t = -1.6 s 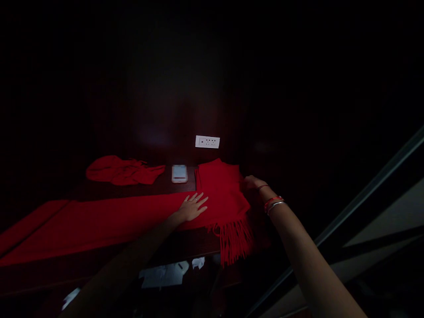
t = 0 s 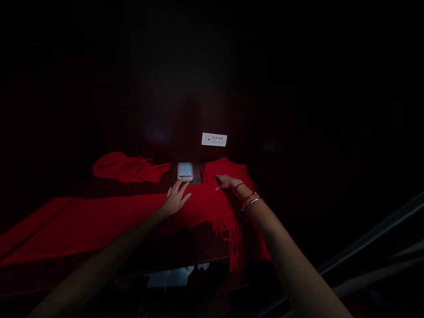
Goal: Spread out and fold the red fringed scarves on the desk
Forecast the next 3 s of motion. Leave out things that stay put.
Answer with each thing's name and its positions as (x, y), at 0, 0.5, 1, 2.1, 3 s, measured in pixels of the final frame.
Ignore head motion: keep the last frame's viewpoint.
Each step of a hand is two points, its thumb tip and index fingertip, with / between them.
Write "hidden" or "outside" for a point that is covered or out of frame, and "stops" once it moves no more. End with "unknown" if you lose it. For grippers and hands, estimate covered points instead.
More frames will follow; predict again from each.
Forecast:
left hand: (189, 194)/(189, 183) (183, 194)/(184, 184) (182, 195)/(181, 184) (193, 216)/(195, 216) (190, 218)/(194, 219)
right hand: (217, 190)/(214, 181) (249, 172)/(249, 170) (258, 169)/(258, 170) (217, 219)/(214, 214) (242, 213)/(240, 212)

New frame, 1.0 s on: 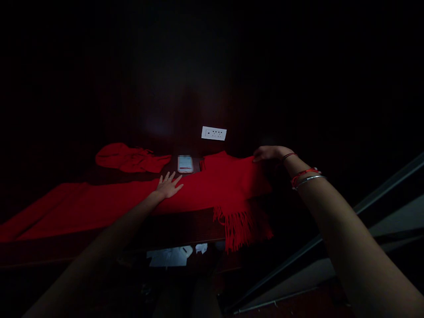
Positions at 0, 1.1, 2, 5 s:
red fringed scarf: (147, 194) (155, 194) (157, 196) (179, 185)
left hand: (183, 185)/(181, 175) (193, 203)/(195, 203) (190, 205)/(194, 206) (175, 200)/(178, 195)
right hand: (255, 162)/(254, 162) (215, 206)/(212, 202) (238, 202)/(236, 201) (198, 201)/(196, 197)

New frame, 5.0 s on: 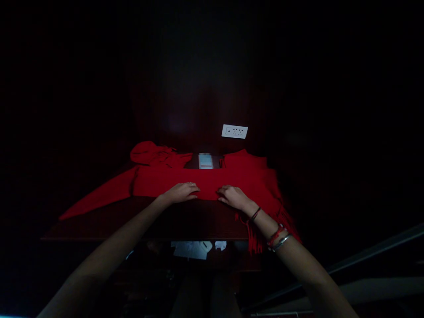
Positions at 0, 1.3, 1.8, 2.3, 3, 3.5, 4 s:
red fringed scarf: (202, 182) (187, 182) (220, 160) (234, 185) (249, 173) (235, 184) (239, 179)
left hand: (198, 196)/(200, 192) (186, 152)/(181, 139) (185, 153)/(186, 149) (227, 173)/(226, 170) (246, 163)/(249, 153) (244, 174)/(246, 169) (225, 170)/(226, 168)
right hand: (220, 199)/(218, 195) (185, 156)/(184, 159) (240, 120)/(238, 116) (273, 165)/(274, 164) (266, 142)/(262, 138) (255, 171)/(247, 161) (271, 159)/(268, 157)

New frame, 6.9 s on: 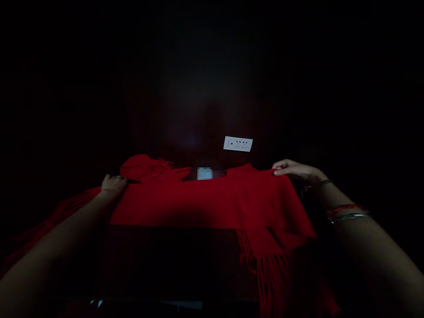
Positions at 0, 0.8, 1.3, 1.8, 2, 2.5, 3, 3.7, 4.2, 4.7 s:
red fringed scarf: (199, 203) (195, 206) (189, 207) (181, 202) (180, 203) (180, 204) (185, 203) (185, 209) (180, 203) (190, 198)
left hand: (125, 184)/(126, 182) (189, 203)/(189, 192) (179, 203)/(180, 191) (222, 209)/(222, 196) (223, 211)/(223, 198) (236, 205)/(234, 193) (235, 206)/(234, 192) (181, 208)/(183, 205) (202, 215)/(199, 200) (195, 199)/(192, 189)
right hand: (273, 174)/(270, 177) (278, 204)/(276, 199) (273, 185)/(274, 183) (274, 200)/(272, 195) (274, 183)/(272, 178) (250, 202)/(250, 192) (279, 176)/(272, 177) (216, 228)/(212, 220) (230, 194)/(231, 194) (223, 207)/(225, 194)

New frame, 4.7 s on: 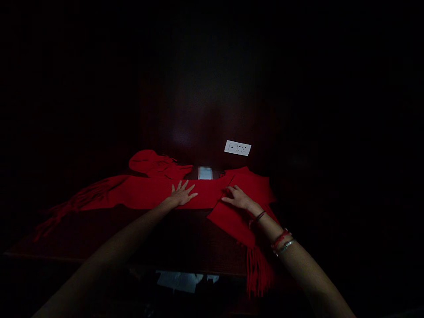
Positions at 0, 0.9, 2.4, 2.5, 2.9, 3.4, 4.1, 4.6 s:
red fringed scarf: (192, 193) (172, 195) (180, 201) (181, 200) (186, 194) (185, 196) (182, 204) (188, 201)
left hand: (197, 194)/(193, 185) (129, 189)/(122, 170) (164, 187)/(168, 181) (164, 189)/(167, 182) (163, 192)/(167, 186) (162, 190)/(168, 186) (166, 190)/(169, 183) (166, 190)/(169, 182)
right hand: (222, 202)/(224, 191) (198, 216)/(203, 203) (185, 183)/(183, 183) (188, 183)/(187, 181) (167, 216)/(165, 213) (163, 207)/(159, 196) (184, 206)/(180, 202) (172, 219)/(173, 218)

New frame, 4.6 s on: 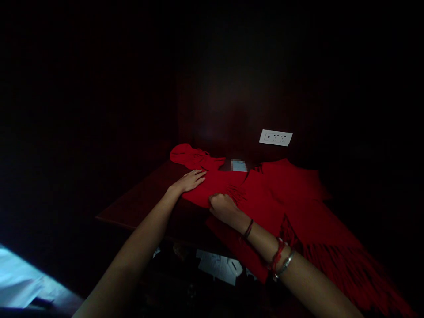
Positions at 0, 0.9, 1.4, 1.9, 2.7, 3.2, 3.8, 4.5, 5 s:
red fringed scarf: (227, 191) (224, 197) (221, 196) (220, 196) (228, 200) (227, 187) (228, 187) (227, 192) (220, 206)
right hand: (213, 206)/(213, 205) (243, 203)/(236, 205) (220, 189)/(219, 180) (215, 177)/(215, 175) (261, 178)/(263, 175) (263, 166)/(263, 166) (246, 189)/(245, 179) (264, 180)/(264, 179) (266, 191)/(264, 190)

